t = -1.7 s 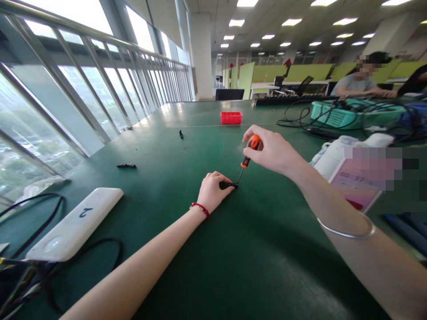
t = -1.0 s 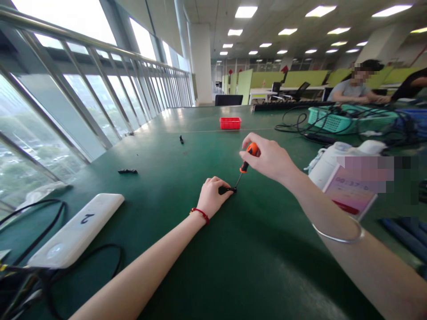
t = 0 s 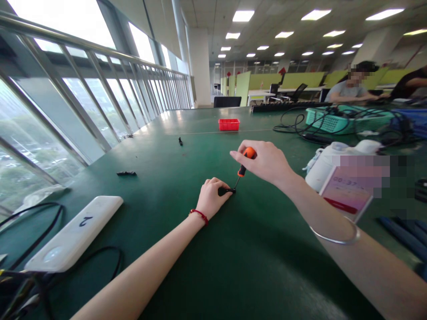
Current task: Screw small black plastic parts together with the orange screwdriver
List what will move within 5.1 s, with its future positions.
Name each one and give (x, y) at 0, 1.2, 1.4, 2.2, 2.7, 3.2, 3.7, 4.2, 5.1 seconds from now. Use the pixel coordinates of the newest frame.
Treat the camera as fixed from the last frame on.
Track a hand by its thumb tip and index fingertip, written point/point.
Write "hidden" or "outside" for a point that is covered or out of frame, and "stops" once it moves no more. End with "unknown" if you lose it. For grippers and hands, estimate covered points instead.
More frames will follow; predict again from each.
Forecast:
orange and black screwdriver: (244, 168) (239, 168) (238, 167) (237, 172) (235, 168) (238, 172) (235, 170) (239, 166) (239, 183)
right hand: (236, 156)/(241, 158) (237, 156)/(240, 160) (234, 161)/(236, 151) (232, 166)/(235, 157) (229, 164)/(234, 158) (226, 160)/(235, 160) (227, 164)/(231, 159) (236, 156)/(236, 164) (236, 193)/(236, 191)

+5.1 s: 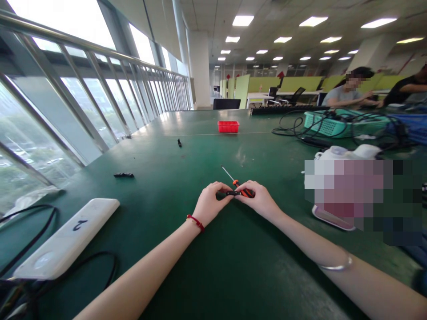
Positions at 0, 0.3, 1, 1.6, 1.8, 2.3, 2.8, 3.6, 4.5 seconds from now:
small black plastic part: (227, 194) (224, 195) (225, 198) (225, 198) (226, 200) (228, 201) (229, 202) (232, 201) (226, 200)
left hand: (232, 197)/(232, 193) (232, 198)/(232, 194) (232, 200)/(232, 199) (232, 200)/(233, 197) (231, 201)/(234, 199) (229, 202)/(234, 199) (228, 203)/(230, 202) (228, 200)/(231, 197) (228, 205)/(225, 198)
right hand: (236, 197)/(236, 194) (235, 198)/(235, 196) (235, 202)/(235, 198) (235, 204)/(235, 201) (235, 204)/(235, 201) (235, 203)/(235, 200) (235, 204)/(235, 202) (232, 204)/(234, 200) (236, 201)/(233, 198)

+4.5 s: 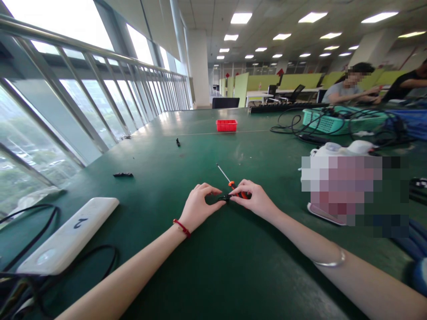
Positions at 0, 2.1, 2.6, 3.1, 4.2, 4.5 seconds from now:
small black plastic part: (222, 197) hidden hidden hidden (141, 201) (143, 202)

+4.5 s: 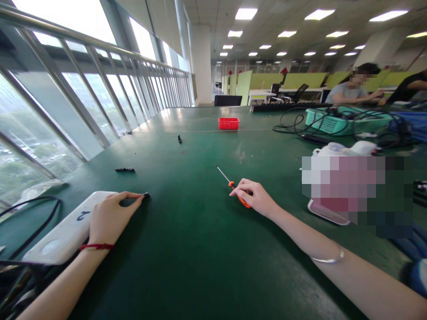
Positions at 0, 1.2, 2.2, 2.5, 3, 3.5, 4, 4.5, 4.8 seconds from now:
orange and black screwdriver: (235, 188) (235, 189) (242, 179) (247, 178) (249, 181) (256, 176) (253, 170) (250, 175) (249, 174)
small black plastic part: (144, 196) (144, 198) (169, 198) (225, 196) (221, 195) stops
left hand: (142, 197)/(139, 198) (141, 200)/(140, 201) (167, 200)/(168, 201) (222, 197)/(224, 200) (224, 197)/(225, 198) (224, 198)/(226, 196) (225, 196)/(228, 195) stops
right hand: (236, 191)/(231, 197) (236, 192)/(230, 197) (237, 193)/(237, 182) (245, 182)/(243, 178) (248, 177)/(250, 180) (256, 162)/(261, 173) (251, 157)/(257, 165) (247, 162)/(254, 171) (245, 163)/(252, 171)

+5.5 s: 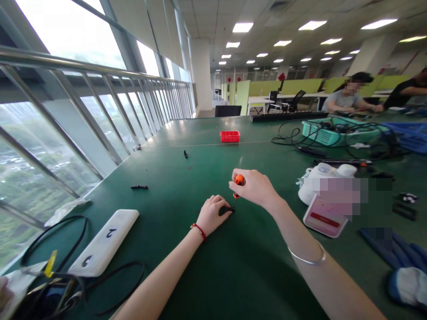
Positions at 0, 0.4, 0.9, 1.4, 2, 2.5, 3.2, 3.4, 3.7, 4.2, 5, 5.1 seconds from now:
left hand: (230, 212)/(230, 210) (230, 211)/(230, 209) (229, 212)/(230, 210) (228, 213)/(231, 202) (233, 218)/(229, 191) (234, 216)/(232, 203) (235, 215)/(232, 207) (234, 214)/(232, 206) (231, 213)/(232, 207) (231, 212)/(231, 210) stops
right hand: (230, 181)/(237, 187) (238, 181)/(241, 183) (236, 179)/(245, 187) (238, 184)/(239, 180) stops

